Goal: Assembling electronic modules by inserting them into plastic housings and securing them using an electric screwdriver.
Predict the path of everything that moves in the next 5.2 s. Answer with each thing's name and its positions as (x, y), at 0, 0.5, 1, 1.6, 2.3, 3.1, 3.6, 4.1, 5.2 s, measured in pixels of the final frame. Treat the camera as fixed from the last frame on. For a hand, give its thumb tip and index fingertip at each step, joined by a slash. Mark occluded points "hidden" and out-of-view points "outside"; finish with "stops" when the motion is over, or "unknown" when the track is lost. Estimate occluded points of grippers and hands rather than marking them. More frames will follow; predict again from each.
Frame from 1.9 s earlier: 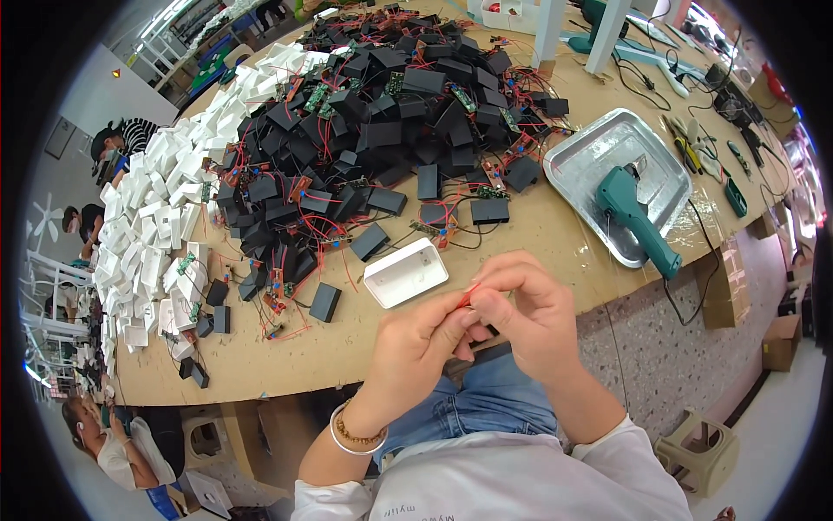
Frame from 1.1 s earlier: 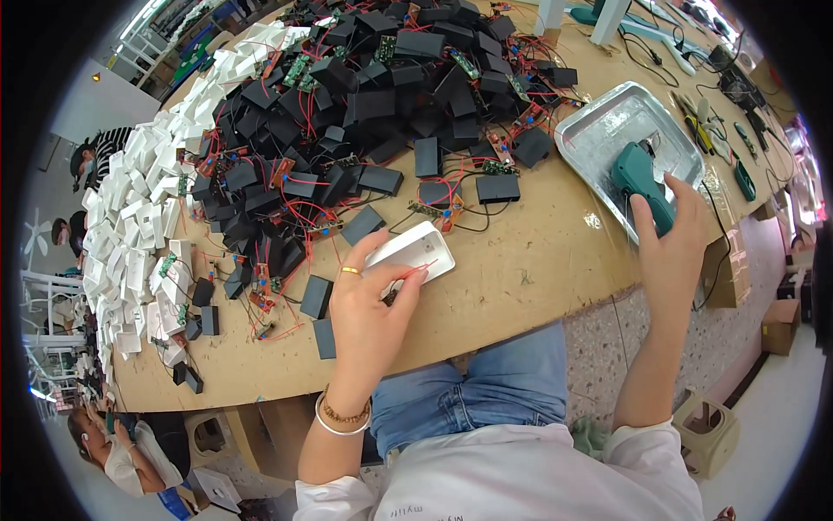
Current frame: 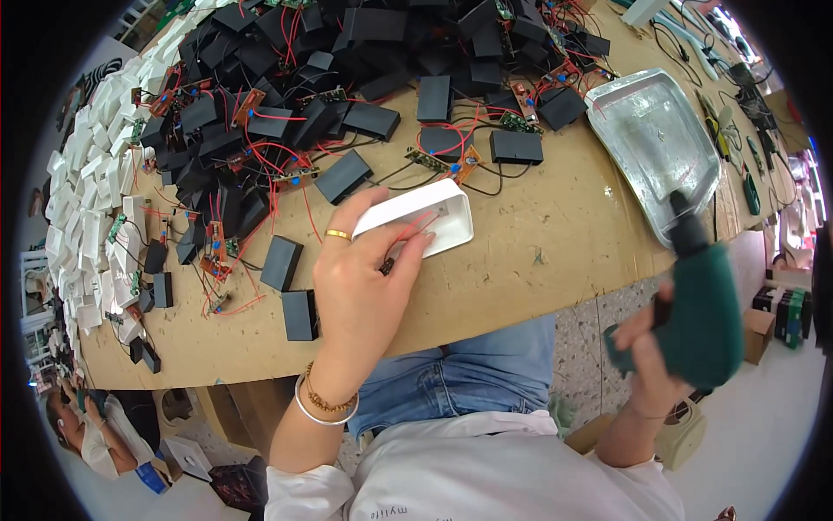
green electric soldering gun: (698, 306) (580, 359) (557, 355) (558, 344) (570, 334) (580, 329) (581, 327) (586, 330) (594, 338)
white plastic housing: (419, 220) (429, 220) (433, 212) (436, 213) (440, 213) stops
left hand: (421, 237)/(409, 226) (423, 235)/(412, 224) (426, 232)/(416, 221) (423, 233)/(417, 222) (429, 234)/(425, 219) (432, 230)/(426, 216) (434, 232)/(432, 209) (433, 231)/(428, 212) (434, 231)/(424, 221)
right hand: (640, 330)/(664, 282) (540, 379)/(554, 355) (525, 372)/(537, 354) (518, 378)/(535, 334) (531, 374)/(538, 345) (547, 379)/(547, 328) (548, 378)/(547, 332) (552, 379)/(551, 345) (555, 391)/(553, 343)

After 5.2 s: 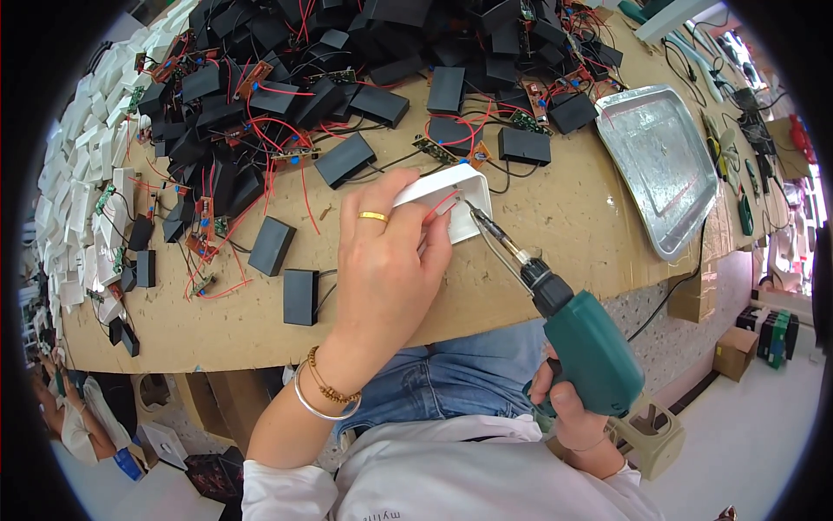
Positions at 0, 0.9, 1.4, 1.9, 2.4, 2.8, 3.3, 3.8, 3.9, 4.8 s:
green electric soldering gun: (588, 343) (612, 382) (608, 379) (605, 372) (598, 369) (599, 368) (579, 354) (560, 325) (563, 324) (570, 321)
black module with circuit board and wires: (299, 297) (318, 295) stops
left hand: (434, 224)/(424, 213) (451, 236)/(435, 220) (429, 238)/(415, 224) (445, 228)/(431, 222) (444, 215)/(434, 212) (443, 218)/(436, 219) (443, 221)/(437, 209) (439, 217)/(435, 233) (439, 217)/(435, 232) unknown
right hand: (547, 394)/(544, 346) (566, 426)/(558, 391) (553, 414)/(553, 396) (558, 409)/(558, 374) (554, 405)/(552, 373) (553, 404)/(554, 372) (527, 389)/(538, 363) (515, 362)/(527, 337) (518, 362)/(526, 339) (526, 359)/(529, 350)

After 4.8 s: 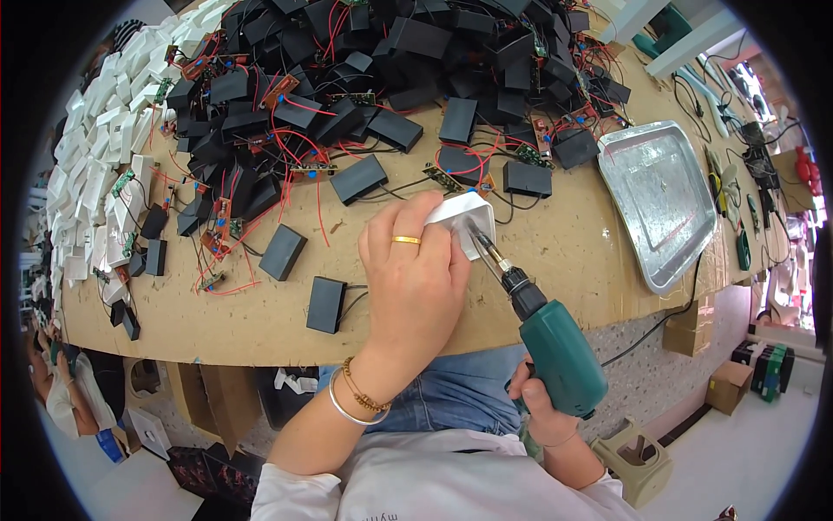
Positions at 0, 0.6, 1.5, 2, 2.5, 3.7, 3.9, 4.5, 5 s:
green electric soldering gun: (558, 346) (559, 345) (617, 389) (656, 212) (661, 223) stops
white plastic housing: (460, 225) (461, 225) (461, 225) (450, 234) (421, 233) hidden hidden hidden hidden
black module with circuit board and wires: (326, 305) (326, 304) (326, 303) (325, 307) (294, 309) hidden hidden hidden hidden
white plastic housing: hidden hidden hidden hidden hidden (141, 102) (163, 73) (329, 250) (362, 244)
black module with circuit board and wires: hidden hidden hidden hidden hidden hidden (446, 9) (592, 279) (456, 365)
right hand: (514, 381)/(518, 373) (514, 379)/(518, 374) (571, 414)/(573, 380) (657, 241)/(681, 223) (541, 261)/(561, 236) (479, 135)/(499, 93) (427, 13)/outside (613, 320)/(591, 210) (442, 378)/(454, 343)

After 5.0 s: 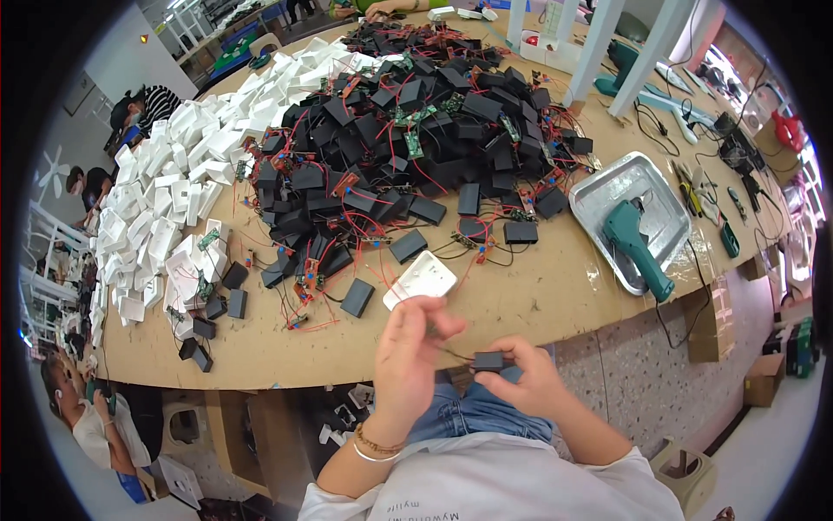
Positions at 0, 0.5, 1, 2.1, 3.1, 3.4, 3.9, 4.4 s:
green electric soldering gun: (630, 240) (630, 240) (630, 240) (630, 240) (627, 233) (668, 268) (594, 386) (561, 370)
white plastic housing: (420, 281) (452, 305) (489, 267) (489, 261) (501, 269) stops
black module with circuit board and wires: (487, 361) (439, 352) (392, 343) hidden (398, 341) stops
left hand: (400, 307)/(439, 295) (432, 294)/(440, 291) (479, 288)/(478, 282) (468, 284)/(468, 275) (478, 280)/(474, 276) (477, 279)/(476, 269) stops
right hand: (479, 381)/(485, 354) (460, 287)/(455, 257) (509, 278)/(522, 256) (510, 274)/(519, 252) (624, 250)/(650, 235) (636, 298)/(659, 273) (550, 404)/(564, 376) (527, 402)/(539, 375)

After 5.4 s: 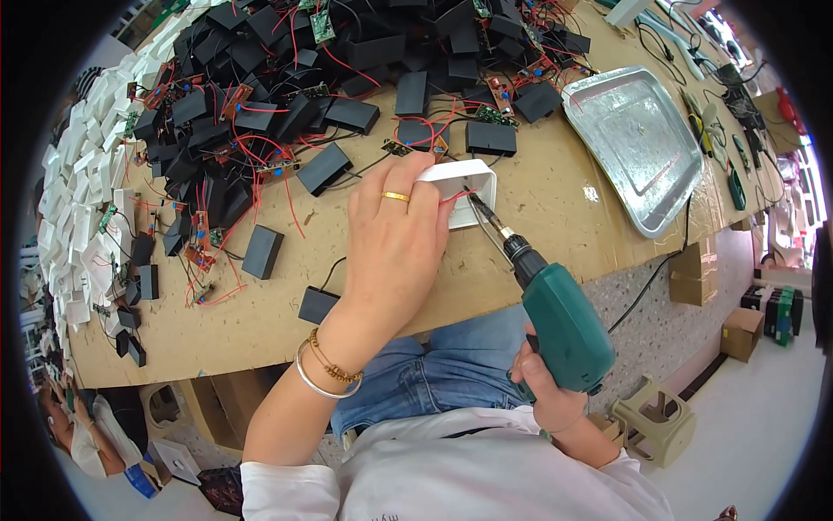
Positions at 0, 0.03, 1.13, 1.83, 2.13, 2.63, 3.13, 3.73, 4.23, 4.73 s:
green electric soldering gun: (562, 318) (562, 318) (571, 323) (604, 378) (570, 362) (549, 321) (551, 321) (554, 324) (565, 334) (685, 265)
right hand: (519, 361)/(523, 324) (520, 360)/(523, 325) (526, 367)/(529, 342) (543, 398)/(547, 396) (512, 387)/(518, 381) (499, 360)/(509, 345) (499, 360)/(511, 340) (500, 362)/(507, 349) (509, 371)/(515, 360) (636, 286)/(652, 265)

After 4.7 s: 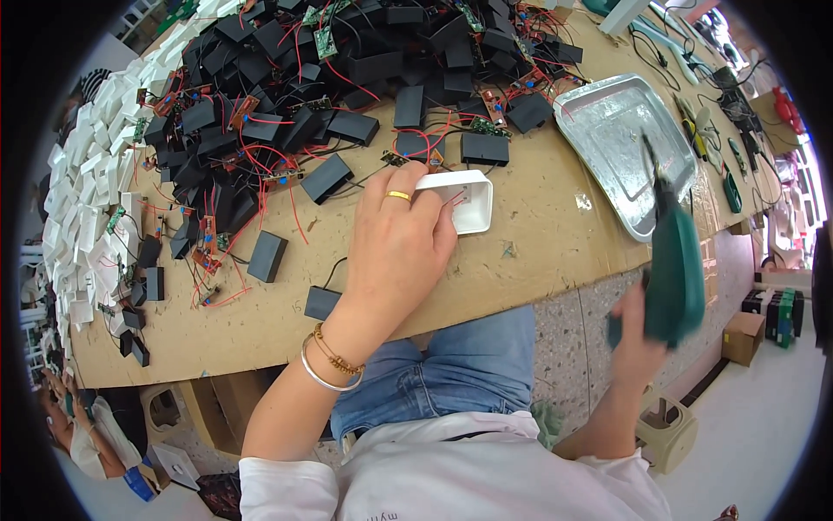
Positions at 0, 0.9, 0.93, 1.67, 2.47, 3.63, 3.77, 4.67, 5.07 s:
green electric soldering gun: (674, 264) (630, 174) stops
white plastic housing: (456, 202) (146, 201) (122, 211) hidden hidden hidden hidden hidden hidden
black module with circuit board and wires: (323, 303) (243, 295) (219, 305) hidden hidden hidden hidden hidden hidden
white plastic housing: hidden hidden hidden hidden (144, 130) (331, 251) stops
black module with circuit board and wires: hidden hidden hidden hidden hidden (456, 251) (470, 286) (428, 338) (473, 341)
left hand: (438, 214)/(427, 209) (198, 253)/(166, 250) (157, 254)/(133, 256) (152, 110)/(135, 119) (159, 137)/(135, 120) (342, 183)/(353, 122) (375, 218)/(344, 119) (412, 281)/(472, 308) (458, 322)/(482, 325)
right hand: (626, 287)/(642, 266) (537, 228)/(552, 198) (526, 227)/(540, 197) (518, 228)/(530, 205) (486, 234)/(496, 202) (487, 192)/(435, 239) (507, 216)/(442, 279) (455, 353)/(474, 285) (465, 296)/(445, 292)

